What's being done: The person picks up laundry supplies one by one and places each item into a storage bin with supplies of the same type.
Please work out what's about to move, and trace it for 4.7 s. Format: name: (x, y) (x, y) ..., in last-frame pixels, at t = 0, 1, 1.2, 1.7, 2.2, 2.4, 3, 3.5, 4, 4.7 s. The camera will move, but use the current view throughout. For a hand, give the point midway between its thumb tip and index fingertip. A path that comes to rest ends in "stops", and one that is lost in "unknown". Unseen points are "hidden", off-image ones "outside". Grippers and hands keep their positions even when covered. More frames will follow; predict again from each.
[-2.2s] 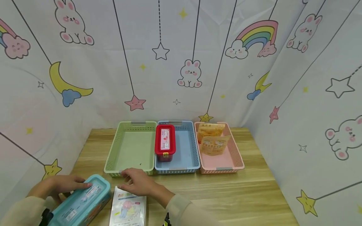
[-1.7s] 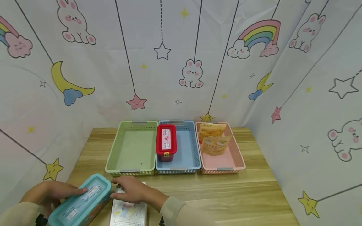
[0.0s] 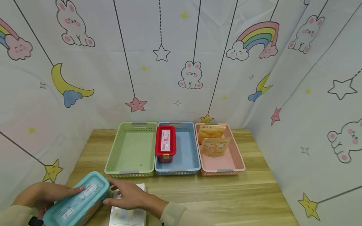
light blue lidded laundry pod box: (79, 200) (89, 181) (94, 178) (110, 170) (117, 162) (121, 158) (138, 147) (153, 140) (162, 135) (174, 131)
left hand: (76, 191) (87, 174) (91, 171) (106, 165) (113, 155) (117, 152) (132, 143) (144, 137) (151, 132) (163, 127)
right hand: (102, 188) (110, 169) (112, 165) (125, 157) (131, 149) (135, 145) (150, 136) (165, 130) (172, 127) (181, 126)

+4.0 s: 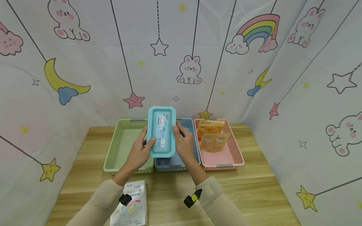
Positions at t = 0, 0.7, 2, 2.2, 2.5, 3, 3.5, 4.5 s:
light blue lidded laundry pod box: (162, 132) (173, 127) (182, 125) (183, 126) (184, 128) (184, 132) (185, 133) (185, 135)
left hand: (150, 129) (162, 124) (171, 122) (172, 122) (173, 124) (176, 130) (178, 131) (180, 131)
right hand: (172, 123) (180, 123) (186, 122) (187, 122) (187, 124) (188, 128) (191, 129) (190, 134)

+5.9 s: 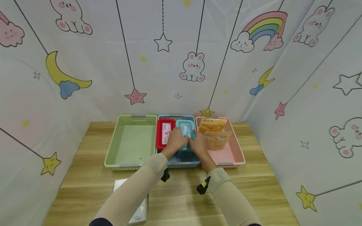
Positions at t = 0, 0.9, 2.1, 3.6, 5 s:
left hand: (181, 132) (183, 133) (168, 121) (135, 137) (120, 161)
right hand: (188, 133) (181, 139) (184, 129) (173, 136) (141, 162)

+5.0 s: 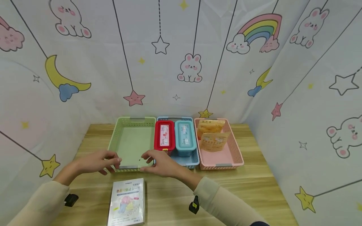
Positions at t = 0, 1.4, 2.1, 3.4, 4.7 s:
white box of laundry sheets: (127, 202) (127, 202) (127, 202) (125, 200) (130, 162)
left hand: (118, 163) (117, 183) (119, 184) (114, 186) (118, 150)
right hand: (139, 163) (140, 181) (142, 187) (138, 184) (144, 153)

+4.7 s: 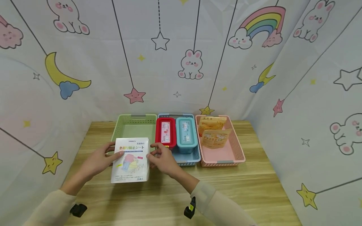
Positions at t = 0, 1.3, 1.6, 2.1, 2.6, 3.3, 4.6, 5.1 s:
white box of laundry sheets: (131, 160) (130, 131) (132, 127) (132, 122) (132, 124) (133, 129) (133, 140) hidden
left hand: (119, 148) (117, 129) (118, 126) (118, 121) (118, 122) (129, 128) (126, 139) unknown
right hand: (145, 151) (141, 136) (142, 134) (142, 130) (138, 131) (139, 135) (136, 143) unknown

